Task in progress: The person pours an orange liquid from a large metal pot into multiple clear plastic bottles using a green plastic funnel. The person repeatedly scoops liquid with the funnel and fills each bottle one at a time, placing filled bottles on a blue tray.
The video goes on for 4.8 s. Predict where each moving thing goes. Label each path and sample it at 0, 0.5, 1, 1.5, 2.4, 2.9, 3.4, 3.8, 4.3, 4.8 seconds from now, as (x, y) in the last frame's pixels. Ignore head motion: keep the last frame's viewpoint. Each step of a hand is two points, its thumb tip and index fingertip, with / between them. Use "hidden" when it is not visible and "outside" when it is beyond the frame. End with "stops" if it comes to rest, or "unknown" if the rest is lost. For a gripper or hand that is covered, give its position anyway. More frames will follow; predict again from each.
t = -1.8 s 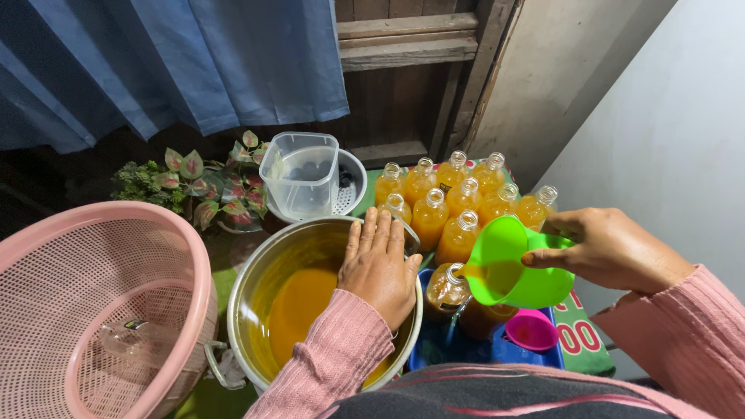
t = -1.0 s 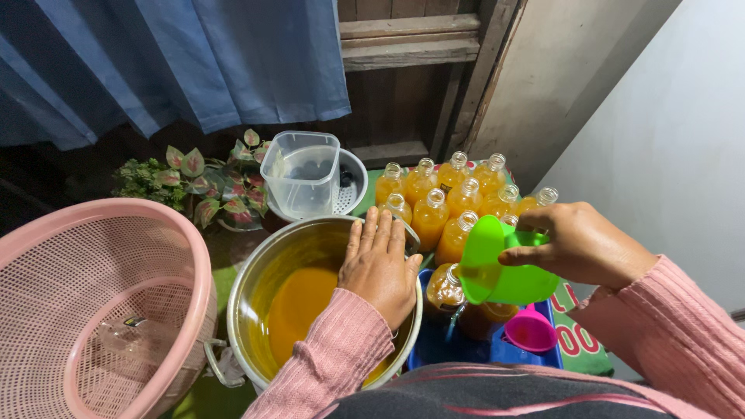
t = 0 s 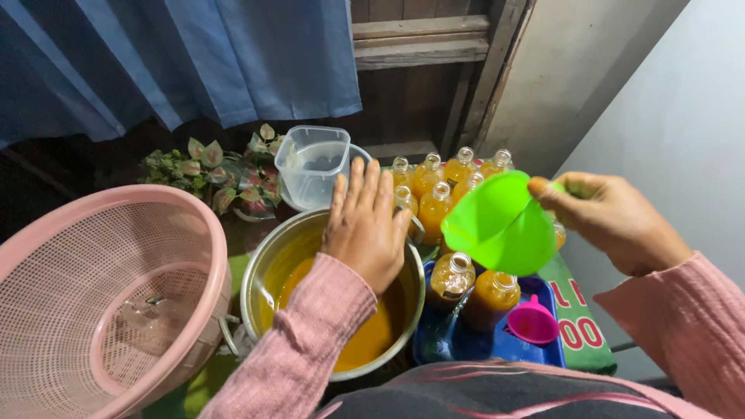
green plastic measuring cup: (503, 225) (470, 213) (357, 235) (365, 277) (326, 286) (475, 227) (531, 241) (527, 252) stops
left hand: (406, 214)/(384, 173) (382, 172)/(356, 124) (316, 174)/(291, 127) (280, 182)/(264, 137) (282, 194)/(267, 148) (339, 198)/(324, 151) (405, 198)/(384, 151) (428, 201)/(403, 154) (421, 204)/(396, 157) (420, 207)/(395, 160)
right hand: (535, 190)/(536, 207) (537, 188)/(523, 197) (376, 242)/(381, 250) (364, 304)/(376, 296) (366, 289)/(361, 297) (537, 231)/(525, 237) (588, 233)/(588, 250) (565, 239)/(582, 261) (542, 243)/(562, 252) (544, 242)/(573, 238)

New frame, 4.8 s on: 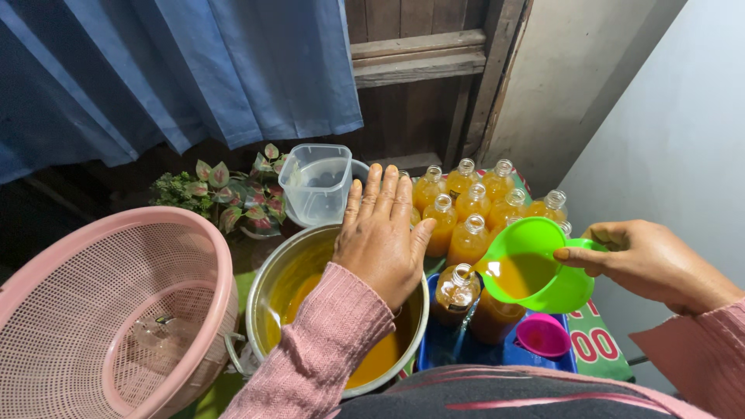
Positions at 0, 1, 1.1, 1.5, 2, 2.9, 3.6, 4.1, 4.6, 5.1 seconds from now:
green plastic measuring cup: (536, 265) (540, 260) (540, 260) (540, 259) (539, 258) (540, 258) (529, 256) (518, 255) (509, 254) (499, 254)
left hand: (428, 223)/(402, 176) (429, 224)/(403, 178) (428, 224)/(402, 178) (429, 224)/(402, 178) (427, 226)/(400, 180) (425, 227)/(399, 181) (421, 229)/(395, 184) (415, 232)/(388, 187) (412, 234)/(383, 188) (410, 236)/(381, 192)
right hand: (558, 254)/(588, 250) (556, 249)/(597, 233) (557, 249)/(597, 233) (559, 250)/(598, 225) (555, 252)/(590, 230) (549, 252)/(591, 248) (529, 248)/(565, 236) (514, 248)/(545, 236) (500, 252)/(525, 223) (493, 251)/(514, 225)

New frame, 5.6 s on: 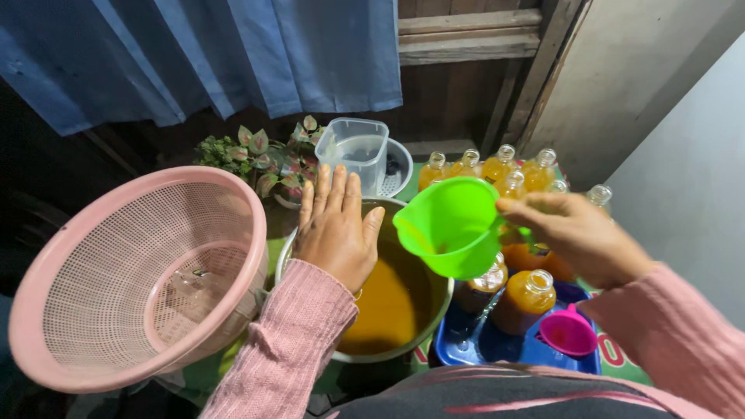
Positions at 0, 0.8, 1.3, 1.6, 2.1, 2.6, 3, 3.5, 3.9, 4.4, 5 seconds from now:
green plastic measuring cup: (452, 227) (406, 280) (353, 315) (349, 301) (480, 231) (614, 222) (602, 254) (584, 266) (571, 269) stops
left hand: (378, 212)/(351, 174) (330, 250)/(319, 216) (327, 249)/(318, 217) (329, 239)/(318, 206) (380, 211)/(366, 171) (465, 216)/(447, 175) (480, 235)/(464, 191) (479, 245)/(460, 200) (478, 252)/(459, 207) (475, 251)/(455, 206) unknown
right hand: (503, 205)/(497, 223) (412, 313)/(420, 304) (366, 342)/(375, 333) (379, 319)/(383, 326) (542, 251)/(529, 252) (699, 230)/(692, 246) (670, 255)/(670, 271) (632, 267)/(648, 280) (610, 267)/(633, 271) (599, 262)/(622, 270) (599, 262)/(625, 270)

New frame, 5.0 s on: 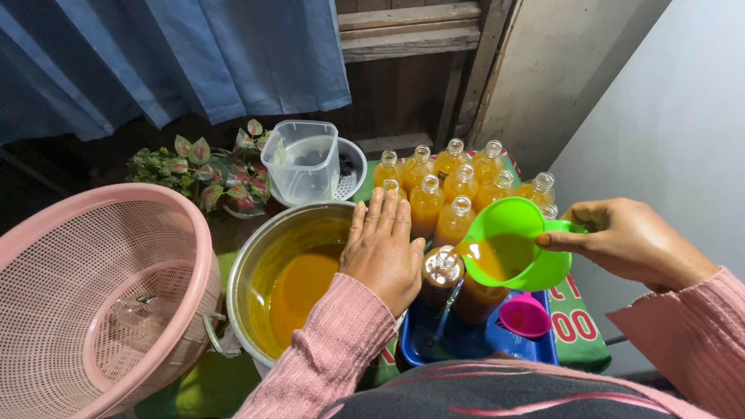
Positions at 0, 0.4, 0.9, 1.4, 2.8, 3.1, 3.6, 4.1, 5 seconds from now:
green plastic measuring cup: (516, 244) (515, 243) (515, 241) (514, 240) (462, 230) (376, 246) (341, 293) (335, 283) (374, 288)
right hand: (539, 241)/(564, 245) (536, 239)/(565, 248) (534, 238)/(566, 245) (531, 236)/(562, 240) (507, 214)/(512, 225) (410, 231)/(432, 214) (344, 304)/(355, 286) (329, 324)/(333, 312) (403, 282)/(419, 283)

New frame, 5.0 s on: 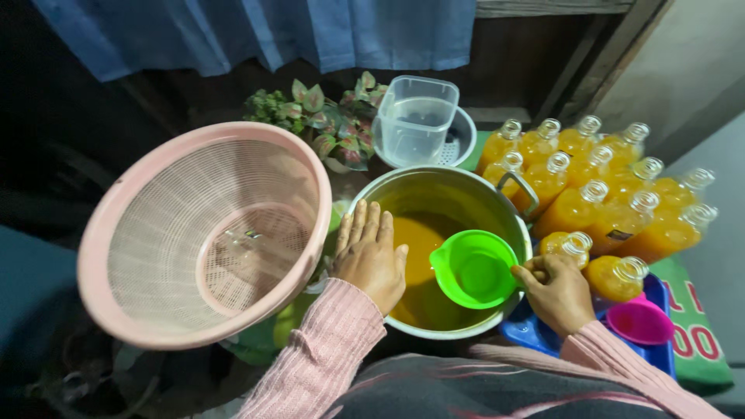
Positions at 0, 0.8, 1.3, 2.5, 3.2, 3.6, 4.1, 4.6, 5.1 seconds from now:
empty clear plastic bottle: (258, 249) (258, 249) hidden (288, 215) (430, 235) (375, 205) (312, 213) (366, 204) (464, 209)
left hand: (404, 247)/(384, 210) (211, 235)/(185, 216) (236, 250)/(221, 236) (298, 169)/(290, 144) (455, 211)/(424, 161) (404, 195)/(373, 163) (338, 205)/(300, 182) (399, 191)/(341, 165) (496, 199)/(438, 166)
right hand: (514, 269)/(528, 273) (259, 248)/(249, 194) (252, 280)/(269, 238) (272, 207)/(276, 159) (424, 223)/(434, 162) (367, 207)/(386, 146) (313, 218)/(316, 155) (361, 211)/(367, 138) (457, 218)/(477, 117)

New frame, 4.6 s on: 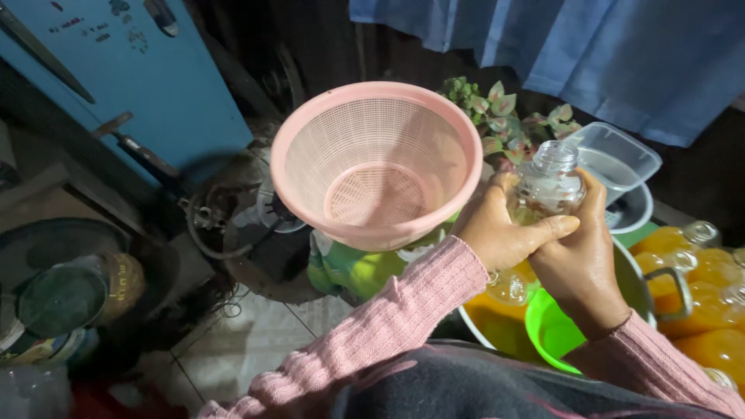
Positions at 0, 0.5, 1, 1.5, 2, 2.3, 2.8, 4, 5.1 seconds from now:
empty clear plastic bottle: (533, 219) (629, 276) (598, 248) (589, 250) (700, 343) outside outside outside outside
left hand: (574, 224)/(520, 178) (672, 285)/(615, 228) (636, 292)/(557, 197) (590, 310)/(555, 217) (703, 392)/(698, 315) (744, 375)/(737, 298) (708, 400)/(692, 346) (662, 391)/(646, 346) (623, 364)/(608, 326)
right hand: (523, 222)/(570, 168) (612, 279)/(700, 205) (615, 221)/(638, 185) (641, 189)/(620, 181) (727, 289)/(727, 266) outside outside outside outside

